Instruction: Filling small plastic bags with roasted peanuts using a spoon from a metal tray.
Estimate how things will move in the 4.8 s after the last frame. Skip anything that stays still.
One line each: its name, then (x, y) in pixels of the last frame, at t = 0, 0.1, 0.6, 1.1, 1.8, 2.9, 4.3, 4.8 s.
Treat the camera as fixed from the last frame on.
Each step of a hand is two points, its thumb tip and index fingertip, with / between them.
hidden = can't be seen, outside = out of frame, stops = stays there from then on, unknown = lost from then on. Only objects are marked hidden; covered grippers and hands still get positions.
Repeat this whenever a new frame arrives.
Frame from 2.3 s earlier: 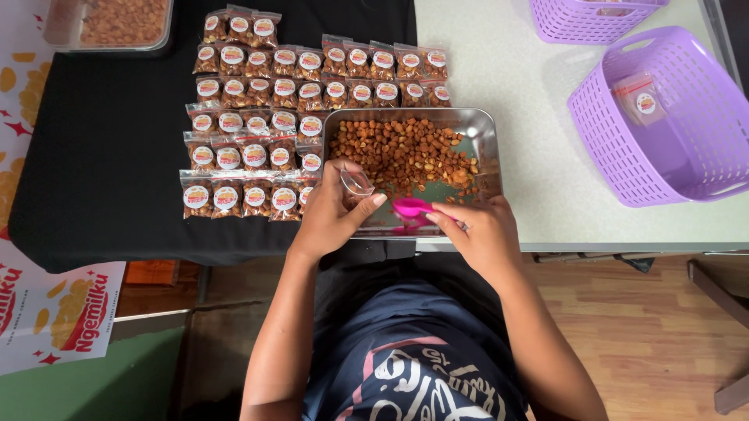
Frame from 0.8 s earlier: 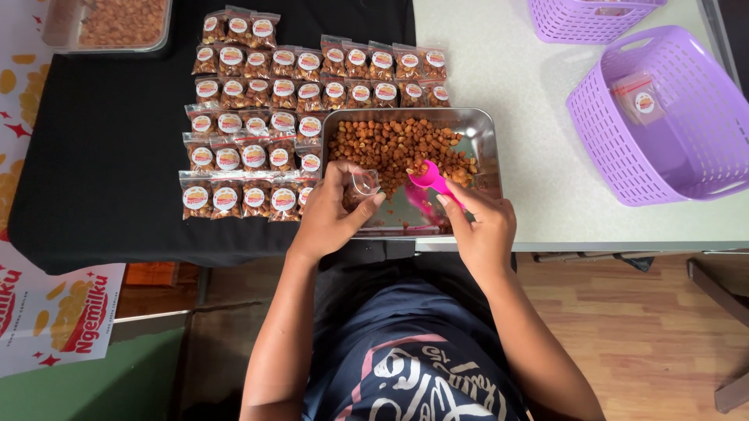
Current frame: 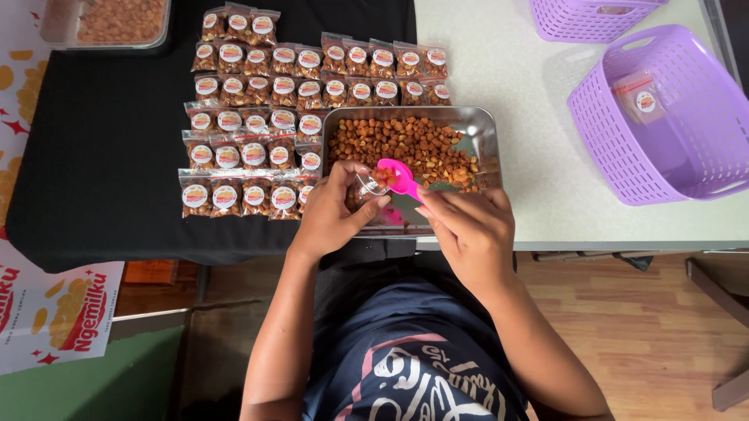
pink plastic measuring spoon: (403, 181) (403, 182) (402, 177) (396, 177) (446, 203) (433, 196) stops
small clear zip bag with round label: (365, 191) (365, 191) (366, 191) (365, 192) (347, 185) (397, 201) (406, 207) (401, 210)
left hand: (384, 207)/(363, 176) (386, 207)/(365, 175) (387, 206)/(377, 182) (383, 209)/(375, 187) (363, 192)/(348, 177) (414, 197)/(419, 185) (412, 206)/(421, 192) (413, 203)/(416, 194)
right hand: (425, 208)/(418, 193) (423, 208)/(418, 191) (427, 202)/(420, 187) (421, 202)/(416, 188) (469, 206)/(458, 204) (417, 207)/(414, 181) (415, 208)/(416, 201) (418, 206)/(417, 205)

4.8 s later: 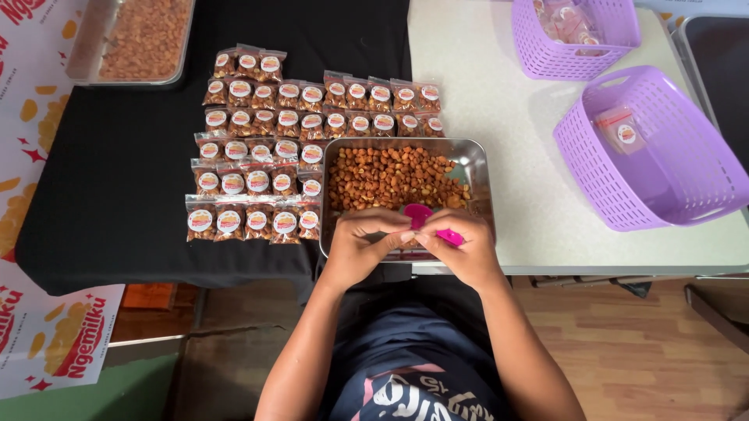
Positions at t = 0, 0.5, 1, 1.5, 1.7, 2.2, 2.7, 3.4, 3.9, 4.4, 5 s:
pink plastic measuring spoon: (431, 227) (431, 226) (428, 225) (428, 224) (428, 223) (429, 220) (425, 214) stops
small clear zip bag with round label: (400, 239) (403, 240) (407, 241) (405, 239) (406, 238) (406, 234) (407, 230) (403, 225) (390, 196) (306, 72) (293, 63)
left hand: (411, 233)/(414, 224) (423, 258)/(417, 211) (423, 256)/(424, 226) (419, 252)/(421, 222) (420, 253)/(422, 222) (420, 250)/(420, 218) (418, 246)/(417, 212) (411, 240)/(415, 218) (395, 224)/(399, 194) (313, 74)/(310, 63) (300, 69)/(294, 65)
right hand: (416, 235)/(415, 234) (418, 235)/(417, 232) (416, 238)/(415, 233) (418, 235)/(417, 231) (419, 234)/(417, 231) (420, 228)/(417, 221) (422, 221)/(423, 222) (419, 223)/(419, 222) (417, 191)/(410, 192) (425, 207)/(422, 187) (414, 218)/(412, 197)

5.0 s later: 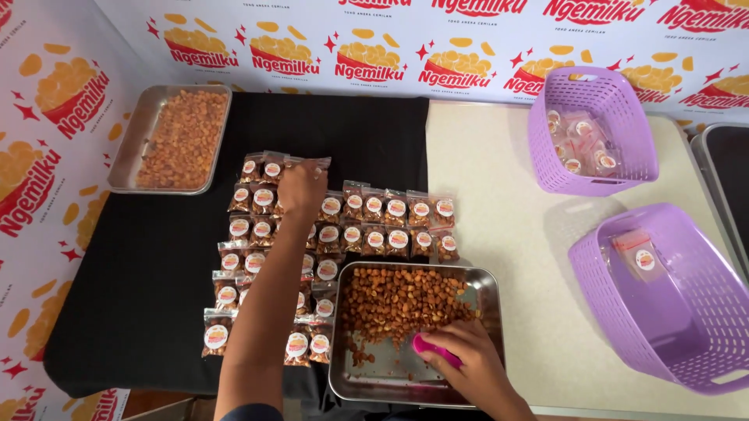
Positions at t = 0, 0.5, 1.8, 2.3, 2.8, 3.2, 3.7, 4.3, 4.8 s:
small clear zip bag with round label: (641, 256) (641, 256) (641, 256) (634, 251) (633, 249) (636, 248) (553, 290) (413, 361) (407, 358)
left hand: (320, 174)/(315, 168) (350, 177)/(330, 171) (388, 320)/(385, 316) (383, 326)/(379, 321) (380, 326)/(379, 323) (380, 327)/(380, 322) (383, 336)/(383, 330) (413, 376)/(417, 340) (402, 364)/(401, 335)
right hand: (423, 357)/(422, 333) (423, 354)/(420, 334) (558, 290)/(562, 287) (626, 269)/(633, 272) (643, 269)/(643, 276) (653, 276)/(636, 270) (695, 270)/(688, 273) (418, 376)/(418, 370) (415, 365)/(419, 350)

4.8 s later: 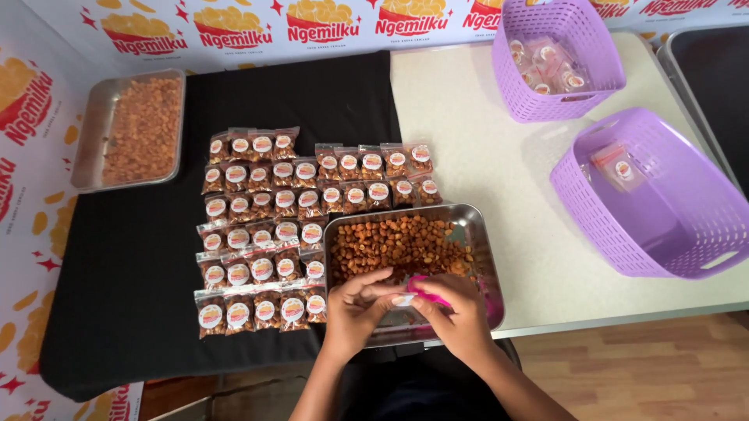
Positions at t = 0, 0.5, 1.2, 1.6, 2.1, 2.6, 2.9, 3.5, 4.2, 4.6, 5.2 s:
small clear zip bag with round label: (404, 297) (406, 304) (406, 319) (404, 326) (393, 325) (384, 327) (386, 326) (386, 326) (382, 318) stops
left hand: (398, 300)/(393, 272) (414, 305)/(400, 277) (416, 311)/(409, 285) (420, 328)/(416, 284) (402, 354)/(408, 290) (402, 354)/(408, 299) (400, 349)/(408, 302) (405, 351)/(409, 309) (406, 336)/(401, 295) (406, 339)/(399, 293) (398, 327)/(391, 288)
right hand: (412, 299)/(413, 284) (423, 305)/(412, 301) (420, 309)/(409, 306) (422, 307)/(403, 305) (420, 308)/(397, 314) (412, 318)/(401, 328) (406, 323)/(403, 330) (414, 325)/(404, 330) (402, 324)/(393, 302) (407, 316)/(398, 307) (436, 300)/(439, 285)

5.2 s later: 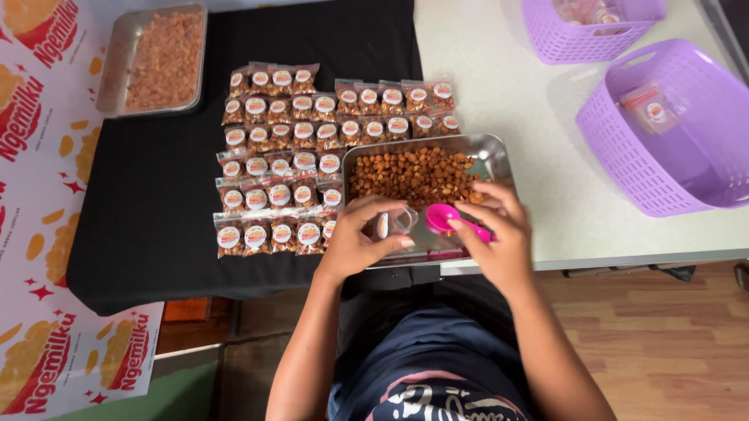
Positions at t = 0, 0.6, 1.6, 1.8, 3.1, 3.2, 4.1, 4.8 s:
pink plastic measuring spoon: (455, 222) (453, 222) (466, 219) (481, 224) (474, 203) (479, 190) (429, 176) (474, 168)
small clear zip bag with round label: (393, 222) (386, 217) (388, 216) (386, 216) (387, 219) (384, 217) (372, 209) (381, 213)
left hand: (413, 243)/(406, 204) (404, 233)/(393, 196) (408, 232)/(397, 195) (408, 232)/(394, 196) (409, 235)/(395, 198) (405, 233)/(389, 197) (392, 216)/(372, 188) (407, 227)/(385, 193)
right hand: (452, 220)/(456, 203) (467, 238)/(474, 226) (481, 221)/(471, 214) (491, 213)/(489, 207) (481, 223)/(479, 199) (495, 211)/(485, 189) (453, 173)/(441, 178) (480, 171)/(482, 155)

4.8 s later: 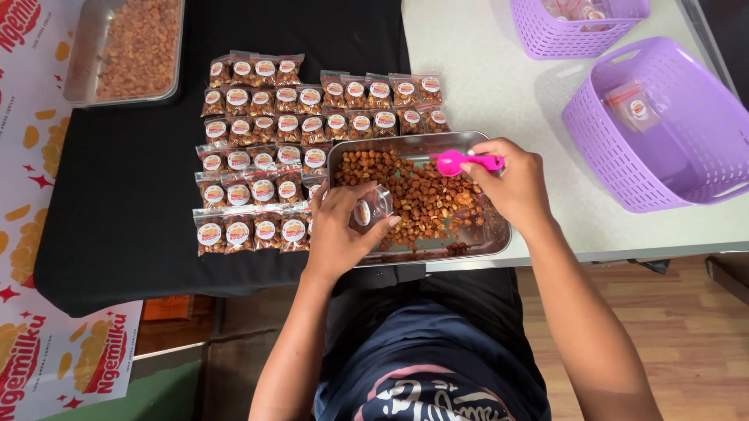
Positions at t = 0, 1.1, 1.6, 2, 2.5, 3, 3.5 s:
pink plastic measuring spoon: (465, 163) (435, 168) (435, 174) (416, 197) (395, 198) (393, 193) (446, 179)
small clear zip bag with round label: (371, 208) (375, 211) (374, 211) (372, 212) (368, 211) (366, 210) (336, 199)
left hand: (397, 222)/(375, 187) (399, 225)/(379, 190) (398, 223)/(377, 191) (399, 222)/(378, 192) (395, 221)/(374, 190) (391, 218)/(371, 188) (333, 196)/(346, 174)
right hand: (470, 166)/(473, 149) (447, 161)/(442, 156) (457, 167)/(450, 161) (434, 193)/(422, 182) (416, 207)/(398, 206) (416, 208)/(393, 204) (459, 180)/(454, 171)

